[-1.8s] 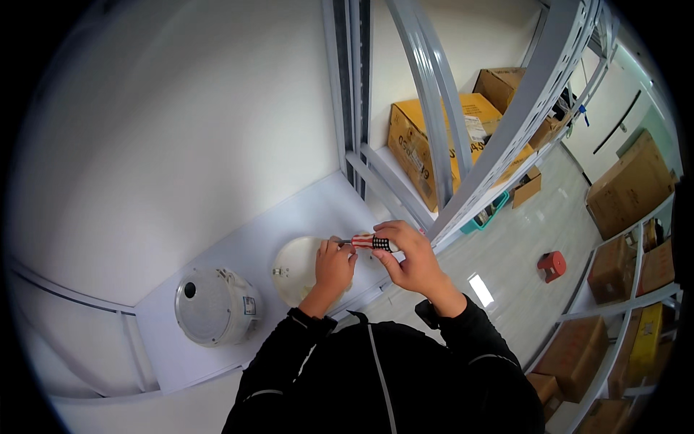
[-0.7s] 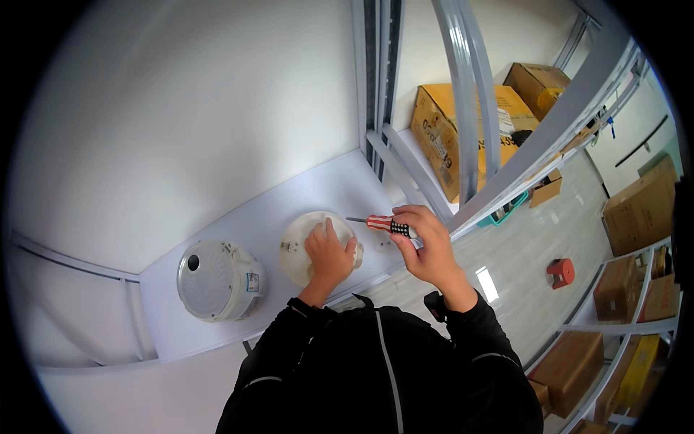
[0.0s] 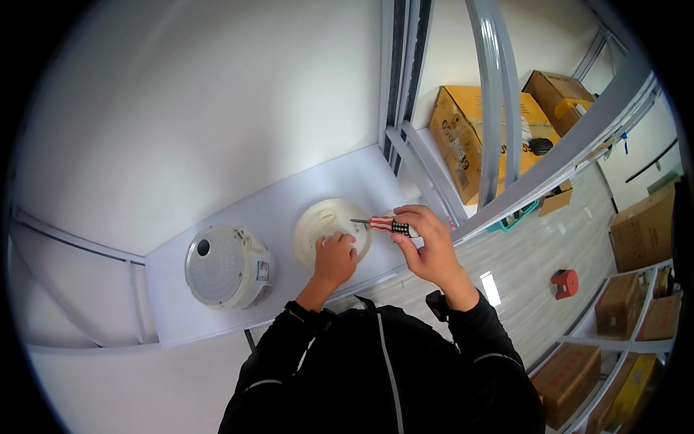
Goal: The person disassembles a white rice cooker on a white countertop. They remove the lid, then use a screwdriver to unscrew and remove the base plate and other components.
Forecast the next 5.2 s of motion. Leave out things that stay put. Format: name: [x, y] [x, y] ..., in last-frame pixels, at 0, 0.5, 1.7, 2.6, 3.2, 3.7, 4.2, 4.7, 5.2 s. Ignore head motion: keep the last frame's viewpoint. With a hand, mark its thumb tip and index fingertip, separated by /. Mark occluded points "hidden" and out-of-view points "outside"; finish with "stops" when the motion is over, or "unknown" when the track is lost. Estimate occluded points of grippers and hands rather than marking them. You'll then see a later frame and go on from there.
flag-patterned screwdriver: [386, 225] [371, 241] [359, 240] [352, 245] [354, 244] [359, 248] [351, 247] [358, 243] [356, 242]
right hand: [393, 235]/[399, 218] [378, 247]/[377, 233] [350, 247]/[360, 225] [359, 249]/[353, 231] [353, 248]/[354, 232] [360, 249]/[366, 234] [354, 249]/[354, 237] stops

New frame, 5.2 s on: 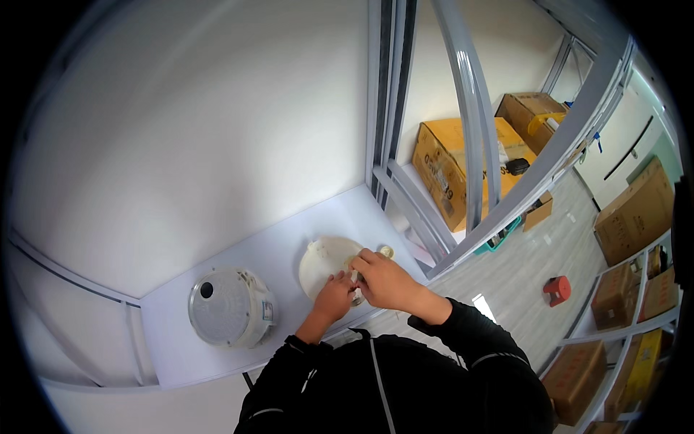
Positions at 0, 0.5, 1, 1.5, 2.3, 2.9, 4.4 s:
flag-patterned screwdriver: [356, 277] [356, 272] [369, 257] [416, 253] [418, 262] [369, 283] [368, 281]
left hand: [352, 294]/[353, 286] [353, 293]/[352, 279] [349, 284]/[346, 276] [381, 274]/[380, 271] [362, 280]/[359, 274] [358, 308]/[349, 291] [367, 302]/[356, 288]
right hand: [358, 283]/[356, 268] [355, 281]/[352, 262] [369, 259]/[373, 235] [415, 261]/[432, 238] [419, 271]/[434, 248] [369, 290]/[374, 267] [367, 290]/[374, 267]

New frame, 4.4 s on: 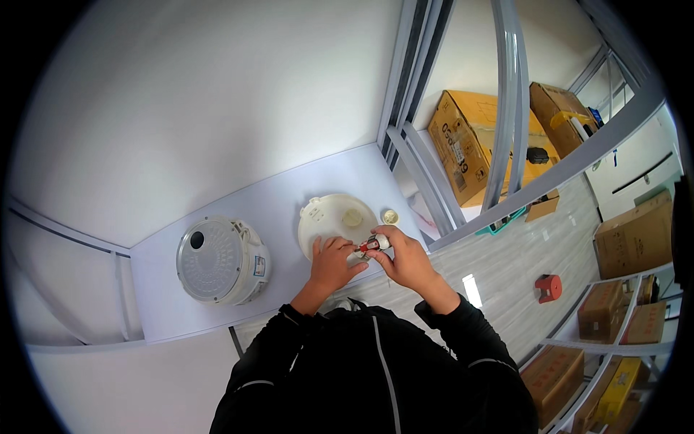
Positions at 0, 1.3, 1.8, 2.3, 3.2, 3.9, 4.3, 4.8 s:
flag-patterned screwdriver: [370, 245] [367, 244] [378, 247] [382, 249] [382, 241] [419, 220] [434, 231] [441, 235]
left hand: [365, 267]/[355, 250] [358, 258]/[356, 251] [364, 257]/[360, 254] [361, 257]/[360, 253] [363, 255]/[357, 251] [374, 239]/[370, 236] [393, 240]/[393, 233] [378, 248]/[374, 223]
right hand: [368, 254]/[378, 230] [365, 244]/[371, 230] [377, 253]/[383, 238] [381, 250]/[389, 228] [385, 238]/[387, 225] [425, 228]/[435, 213] [437, 241]/[448, 226] [440, 245]/[457, 228]

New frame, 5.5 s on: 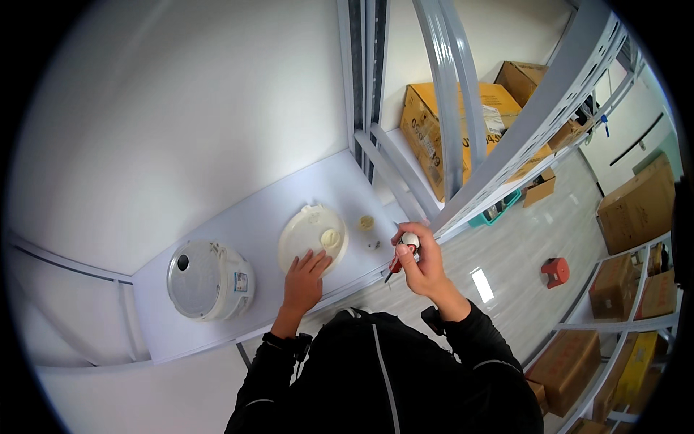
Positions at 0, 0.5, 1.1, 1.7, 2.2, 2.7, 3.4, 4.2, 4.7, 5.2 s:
flag-patterned screwdriver: [401, 254] [370, 249] [296, 322] [266, 372] [322, 366] [341, 324] [353, 265] hidden hidden hidden
round white cooker lid: [313, 241] [284, 233] [255, 331] [222, 367] [213, 351] [270, 311] [303, 267] [303, 256] [313, 247] [315, 248]
white lid handle: hidden [302, 234] [274, 326] [244, 364] [285, 356] [328, 301] [338, 234] [342, 219] [342, 221] [342, 226]
left hand: [317, 278]/[326, 256] [271, 278]/[258, 250] [261, 354]/[250, 342] [231, 380]/[220, 370] [202, 363]/[196, 354] [277, 327]/[269, 319] [309, 301]/[314, 299] [302, 287]/[299, 277] [307, 276]/[293, 257] [309, 267]/[300, 253]
right hand: [397, 248]/[397, 230] [348, 251]/[354, 237] [269, 329]/[275, 304] [248, 374]/[246, 351] [299, 364]/[300, 348] [329, 332]/[329, 311] [347, 276]/[344, 260] [350, 271]/[350, 257] [350, 263]/[349, 239] [357, 256]/[346, 228]

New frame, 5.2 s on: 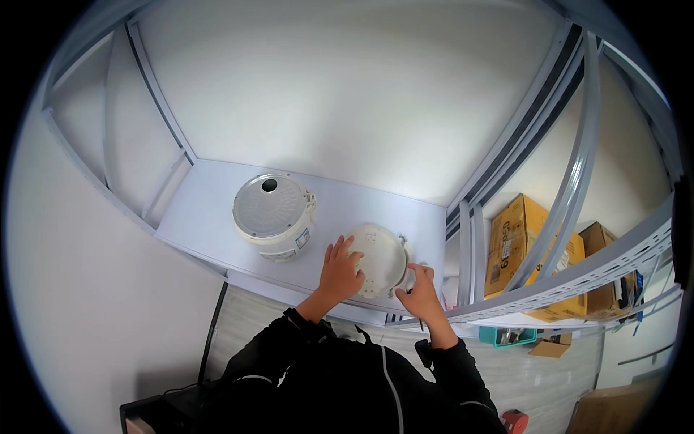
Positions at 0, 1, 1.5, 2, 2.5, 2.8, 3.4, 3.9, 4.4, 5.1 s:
flag-patterned screwdriver: hidden [319, 228] [291, 219] [283, 216] [280, 214] [276, 207] [265, 207] [262, 203] [272, 205] [267, 206]
white lid handle: [408, 260] [397, 260] [391, 260] stops
left hand: [358, 272]/[359, 256] [288, 235]/[289, 228] [276, 237]/[277, 233] [285, 235]/[280, 231] [287, 238]/[282, 234] [287, 237]/[282, 234] [288, 238]/[282, 235] [287, 240]/[281, 235] [286, 239]/[280, 233] [274, 235]/[278, 231]
right hand: [400, 291]/[408, 265] [317, 236]/[347, 196] [287, 223]/[308, 190] [284, 218]/[297, 189] [276, 216]/[289, 183] [269, 209]/[289, 181] [263, 210]/[266, 181] [261, 199]/[270, 168] [274, 204]/[279, 173] [274, 203]/[276, 176]

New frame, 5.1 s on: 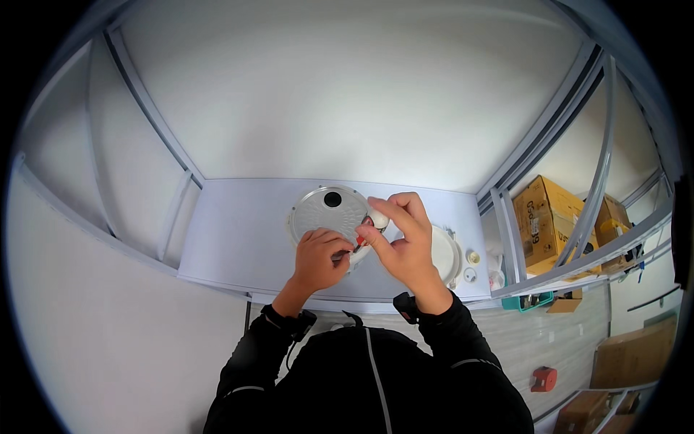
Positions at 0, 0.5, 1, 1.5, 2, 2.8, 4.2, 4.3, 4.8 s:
right hand: [370, 228]/[372, 199] [363, 235]/[365, 201] [369, 231]/[368, 201] [371, 231]/[366, 204] [369, 231]/[366, 202] [370, 231]/[366, 204] [363, 231]/[374, 193] [365, 226]/[374, 187] [368, 228]/[380, 185]

